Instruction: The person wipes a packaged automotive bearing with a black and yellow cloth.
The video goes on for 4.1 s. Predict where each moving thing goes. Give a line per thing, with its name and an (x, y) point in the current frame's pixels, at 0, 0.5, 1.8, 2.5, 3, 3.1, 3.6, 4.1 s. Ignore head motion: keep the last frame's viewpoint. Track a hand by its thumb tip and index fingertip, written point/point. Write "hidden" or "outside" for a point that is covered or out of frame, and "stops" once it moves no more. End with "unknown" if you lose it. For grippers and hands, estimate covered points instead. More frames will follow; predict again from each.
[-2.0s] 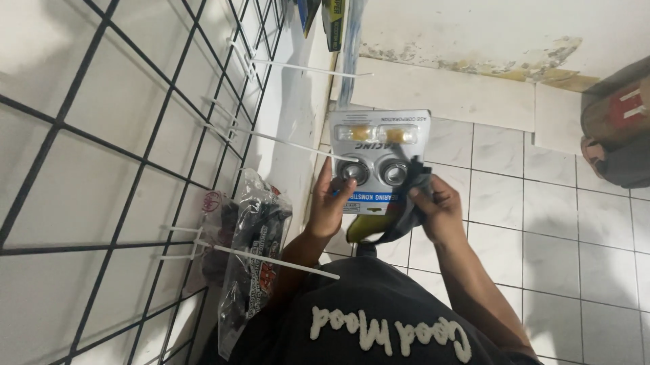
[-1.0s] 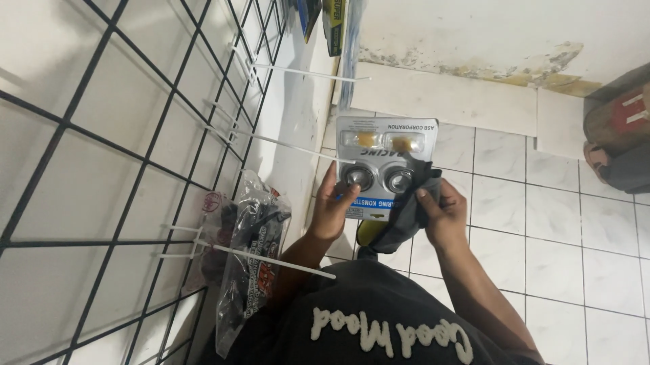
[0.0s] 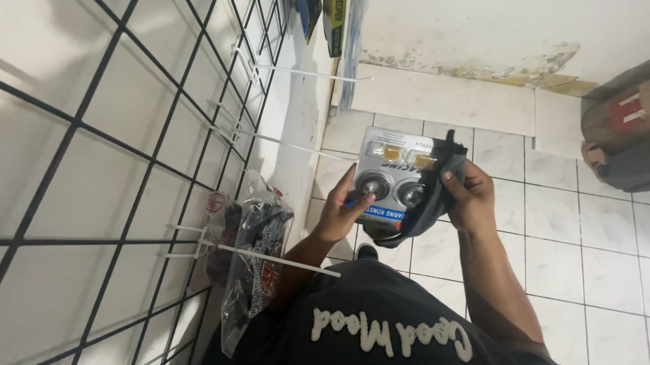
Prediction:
black and yellow cloth: (432, 195) (432, 192) (410, 199) stops
left hand: (372, 197)/(364, 161) (380, 202)/(372, 168) (376, 200)/(365, 168) (379, 201)/(368, 169) (381, 203)/(373, 171) (382, 204)/(375, 173) (382, 203)/(374, 172) (378, 202)/(366, 168)
right hand: (446, 171)/(440, 165) (431, 175)/(437, 159) (410, 182)/(418, 165) (414, 184)/(422, 159) stops

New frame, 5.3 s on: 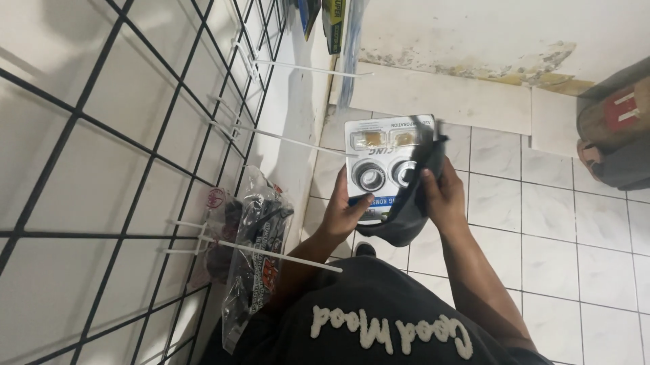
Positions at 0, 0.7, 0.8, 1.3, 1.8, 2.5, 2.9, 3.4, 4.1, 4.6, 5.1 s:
ASB bearing blister pack: (388, 166) (387, 163) (390, 166) (393, 162) (401, 166) (401, 166) (400, 165) (398, 164) (393, 161) (395, 166) (399, 169)
black and yellow cloth: (416, 198) (457, 190) (457, 194) (385, 191) (387, 192) (385, 195) (384, 193) (382, 194) (387, 191) (392, 198) (390, 199)
left hand: (373, 198)/(361, 161) (373, 195)/(357, 158) (375, 195)/(360, 158) (371, 204)/(359, 162) (373, 210)/(368, 171) (370, 211)/(364, 169) (376, 209)/(370, 169) (373, 208)/(366, 167) (373, 205)/(358, 164) stops
right hand: (421, 172)/(432, 149) (499, 183)/(482, 179) (455, 197)/(460, 177) (388, 192)/(403, 155) (390, 192)/(435, 128) (387, 194)/(432, 129) (392, 189)/(433, 126) (389, 191)/(431, 126) (389, 188)/(399, 173) (391, 187)/(388, 171) (387, 183)/(384, 168)

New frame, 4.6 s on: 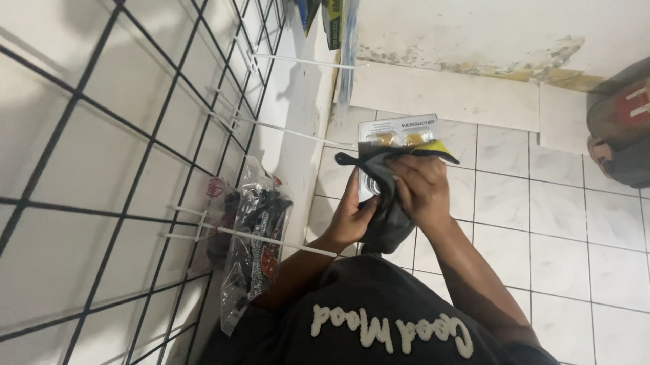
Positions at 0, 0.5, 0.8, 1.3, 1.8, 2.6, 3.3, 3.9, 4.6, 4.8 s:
left hand: (375, 201)/(364, 164) (375, 198)/(366, 161) (372, 206)/(375, 181) (373, 206)/(373, 176) (372, 207)/(375, 180) (375, 194)/(359, 154) stops
right hand: (391, 182)/(387, 166) (386, 178)/(383, 163) (376, 190)/(371, 175) (383, 191)/(377, 175) (379, 191)/(373, 174) (400, 180)/(402, 166) (401, 185)/(403, 160) (400, 185)/(400, 168) (397, 186)/(400, 160) (397, 185)/(399, 167)

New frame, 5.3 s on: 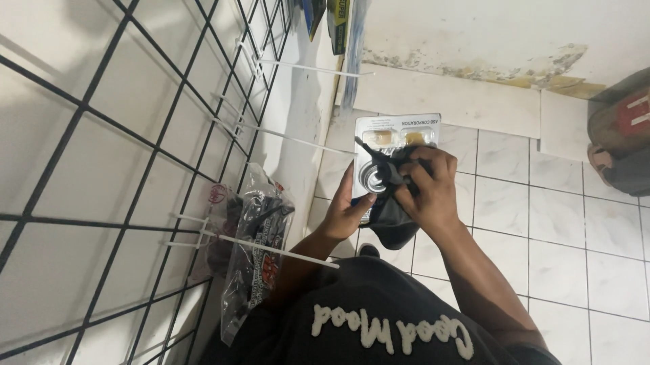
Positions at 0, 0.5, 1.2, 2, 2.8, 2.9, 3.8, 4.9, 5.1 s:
ASB bearing blister pack: (394, 165) (393, 166) (395, 169) (399, 180) (402, 182) stops
black and yellow cloth: (396, 195) (399, 201) (405, 202) (415, 199) (417, 201) (422, 195) (424, 192) (422, 192) (418, 199)
left hand: (374, 195)/(361, 156) (369, 194)/(358, 156) (371, 199)/(362, 160) (371, 209)/(364, 167) (374, 213)/(365, 168) (377, 215)/(370, 173) (373, 215)/(366, 169) (375, 216)/(374, 177) (374, 214)/(369, 176)
right hand: (399, 187)/(402, 170) (417, 181)/(418, 166) (427, 184)/(420, 166) (429, 176)/(438, 153) (430, 178)/(437, 164) (421, 179)/(432, 162) (432, 176)/(445, 159) (435, 170)/(440, 162) (416, 181)/(431, 158)

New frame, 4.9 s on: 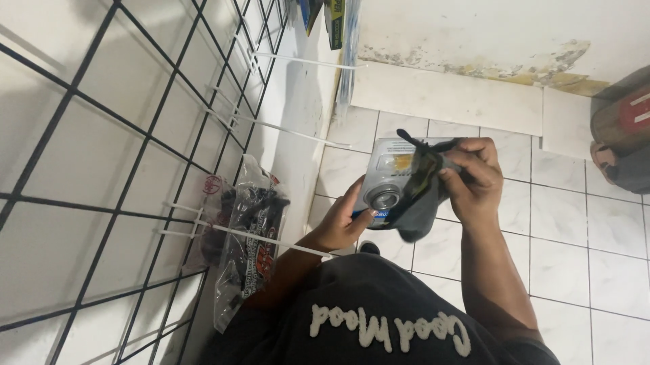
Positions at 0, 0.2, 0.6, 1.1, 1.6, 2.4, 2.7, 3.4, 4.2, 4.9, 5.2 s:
ASB bearing blister pack: (406, 182) (407, 180) (402, 179) (400, 179) (405, 181) (413, 143) (407, 152) (397, 156) (410, 158) (412, 127) (416, 133)
black and yellow cloth: (422, 189) (418, 195) (422, 191) (428, 191) (435, 185) (433, 188) (428, 186) (425, 196) (424, 211) (415, 198) (434, 189)
left hand: (376, 213)/(375, 175) (375, 212)/(370, 173) (371, 210)/(364, 169) (371, 207)/(365, 167) (373, 207)/(369, 165) (354, 184)/(362, 143) (378, 178)/(352, 134) (359, 173)/(337, 132) (373, 181)/(357, 138) (404, 157)/(388, 133) (408, 164)/(388, 137)
right hand: (436, 167)/(441, 158) (417, 177)/(432, 154) (428, 175)/(442, 154) (457, 161)/(470, 132) (449, 164)/(461, 135) (463, 157)/(460, 150) (452, 170)/(448, 159) (439, 182)/(436, 171) (448, 176)/(445, 168) (426, 183)/(431, 164) (453, 170)/(464, 170)

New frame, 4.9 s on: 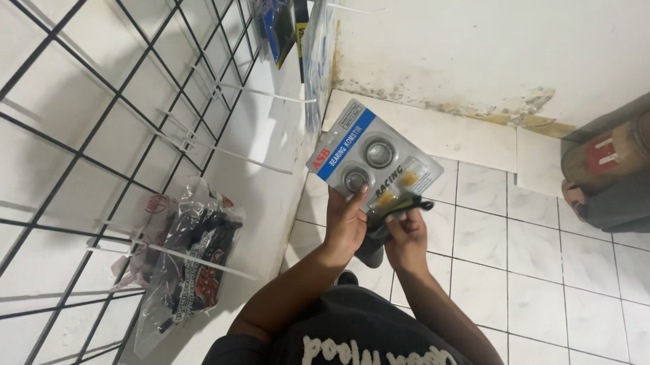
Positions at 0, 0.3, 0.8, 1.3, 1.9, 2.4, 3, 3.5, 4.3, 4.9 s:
ASB bearing blister pack: (374, 160) (378, 167) (377, 163) (377, 162) (376, 173) (372, 186) (364, 183) (384, 204) (378, 197) (385, 214)
black and yellow cloth: (381, 229) (399, 220) (393, 225) (390, 225) (376, 239) (416, 228) (391, 245) (417, 226) (399, 246) (419, 226)
left hand: (366, 189)/(353, 165) (370, 196)/(353, 169) (369, 191)/(350, 164) (368, 193)/(350, 166) (366, 200)/(349, 172) (361, 207)/(341, 168) (352, 203)/(320, 153) (370, 221)/(347, 163) (363, 214)/(334, 159) (369, 229)/(351, 172)
right hand: (391, 214)/(396, 196) (418, 203)/(427, 203) (407, 208)/(413, 203) (405, 217)/(405, 212) (385, 228)/(387, 214) (423, 217)/(421, 210) (410, 218)/(408, 218) (428, 198)/(426, 198) (418, 222)/(416, 223) (433, 200)/(437, 201)

